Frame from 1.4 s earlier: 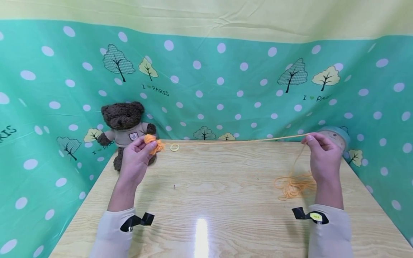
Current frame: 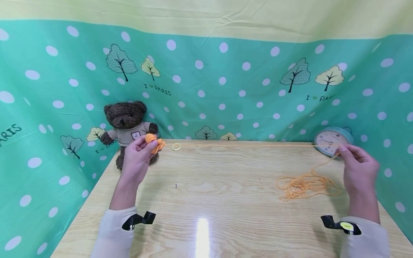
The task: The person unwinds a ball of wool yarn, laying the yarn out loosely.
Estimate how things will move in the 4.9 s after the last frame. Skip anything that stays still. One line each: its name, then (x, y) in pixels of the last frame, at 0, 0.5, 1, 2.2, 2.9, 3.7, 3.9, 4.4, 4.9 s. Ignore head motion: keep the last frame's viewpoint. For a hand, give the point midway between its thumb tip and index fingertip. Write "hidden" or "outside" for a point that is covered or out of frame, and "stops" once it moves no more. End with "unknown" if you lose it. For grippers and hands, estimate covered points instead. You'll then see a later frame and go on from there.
orange wool yarn ball: (154, 143) (153, 142) (151, 141) (162, 144) stops
left hand: (153, 139) (151, 139) (148, 138) (160, 142) stops
right hand: (341, 146) (353, 149) (363, 152) (332, 167) (311, 150) (247, 140) (236, 140) (208, 146) (195, 156)

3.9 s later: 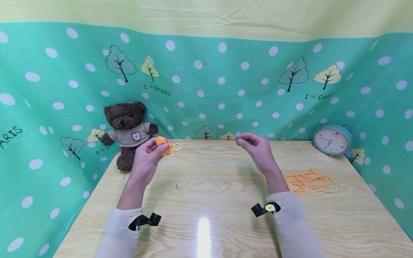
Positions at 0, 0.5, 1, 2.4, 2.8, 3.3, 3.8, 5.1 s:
right hand: (235, 139) (208, 145) (195, 155) (207, 155) (220, 152) (237, 147) (251, 146) (288, 136)

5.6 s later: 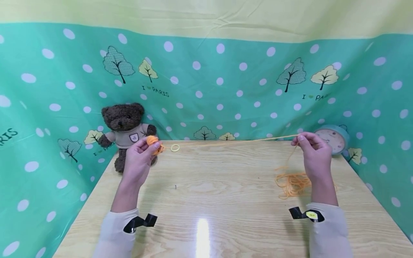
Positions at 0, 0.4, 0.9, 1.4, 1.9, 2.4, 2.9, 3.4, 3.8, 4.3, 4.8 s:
orange wool yarn ball: (154, 143) (153, 143) (153, 143) (150, 143) (148, 142) (146, 141) (146, 141) (152, 143) stops
right hand: (298, 135) (311, 136) (326, 136) (334, 139) (342, 148) (342, 154) (339, 163) (332, 166) (327, 156) (288, 140) (252, 135)

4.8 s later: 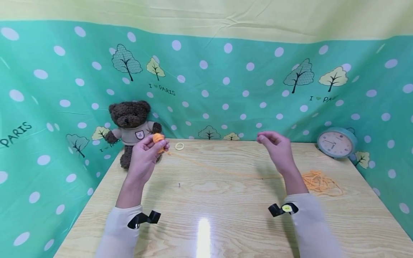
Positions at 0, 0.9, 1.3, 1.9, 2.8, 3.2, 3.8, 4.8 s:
orange wool yarn ball: (159, 140) (163, 141) (164, 141) (164, 141) (164, 143) (164, 143) (266, 193) (266, 193)
left hand: (161, 139) (165, 140) (165, 140) (165, 141) (165, 142) (164, 141) (174, 146) (253, 187)
right hand: (258, 135) (193, 149) (180, 157) (189, 154) (224, 141) (237, 141) (249, 145) (268, 144)

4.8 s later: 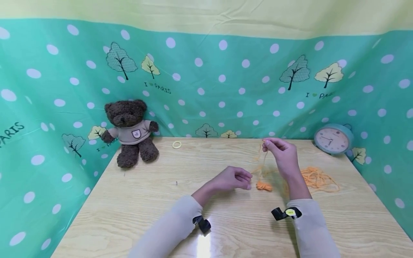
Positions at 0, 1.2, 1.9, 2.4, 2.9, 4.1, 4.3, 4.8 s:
orange wool yarn ball: (264, 186) (240, 171) (198, 148) (184, 141) (176, 147) (171, 139) (169, 139) (162, 139)
left hand: (250, 184) (234, 172) (195, 150) (183, 143) (178, 142) (168, 136) (166, 136) (162, 136)
right hand: (263, 141) (272, 140) (271, 139) (272, 139) (273, 139) (301, 137) (305, 137) (322, 137)

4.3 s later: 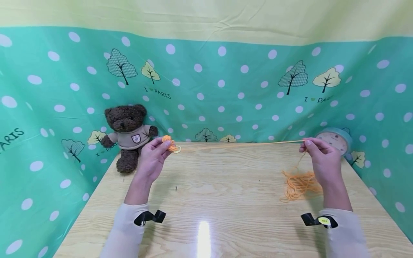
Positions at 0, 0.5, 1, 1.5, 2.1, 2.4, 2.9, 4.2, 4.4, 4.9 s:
orange wool yarn ball: (169, 143) (165, 143) (161, 142) (156, 141) (147, 140) (149, 141) (158, 143) (168, 145) stops
left hand: (166, 141) (162, 140) (158, 140) (153, 138) (143, 137) (145, 138) (155, 140) (167, 143) stops
right hand: (304, 141) (321, 141) (338, 148) (350, 154) (353, 166) (348, 168) (342, 166) (213, 149) (197, 153) (178, 166)

